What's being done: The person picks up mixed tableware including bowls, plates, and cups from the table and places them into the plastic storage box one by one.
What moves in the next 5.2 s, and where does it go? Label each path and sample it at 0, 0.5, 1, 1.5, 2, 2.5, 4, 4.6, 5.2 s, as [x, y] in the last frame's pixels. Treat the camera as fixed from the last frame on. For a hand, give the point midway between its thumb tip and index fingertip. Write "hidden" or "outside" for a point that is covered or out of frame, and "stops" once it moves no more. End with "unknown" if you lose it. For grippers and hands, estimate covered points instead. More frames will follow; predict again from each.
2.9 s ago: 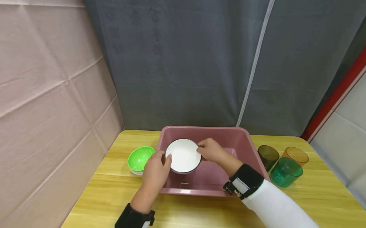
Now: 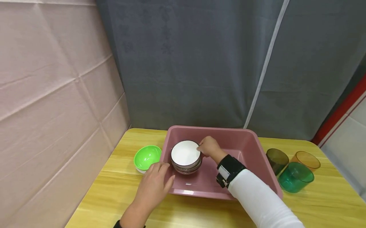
left hand: [171, 173] [170, 172] [168, 172] [168, 171] [169, 171] [168, 172] [164, 169] [153, 163] [137, 160]
right hand: [198, 151] [198, 152] [198, 153] [198, 152] [199, 152] [199, 149] [198, 143] [199, 144] [198, 154]

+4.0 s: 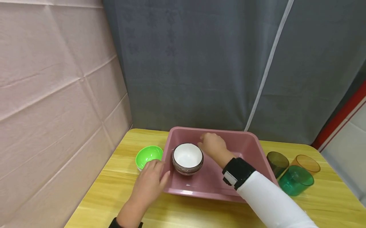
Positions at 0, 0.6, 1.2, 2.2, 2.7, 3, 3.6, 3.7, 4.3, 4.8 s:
left hand: [166, 170] [154, 163] [139, 160] [132, 162] [133, 161] [134, 162] stops
right hand: [200, 144] [200, 146] [199, 155] [198, 170] [198, 174] [198, 175] [199, 175] [199, 175] [201, 174] [202, 174]

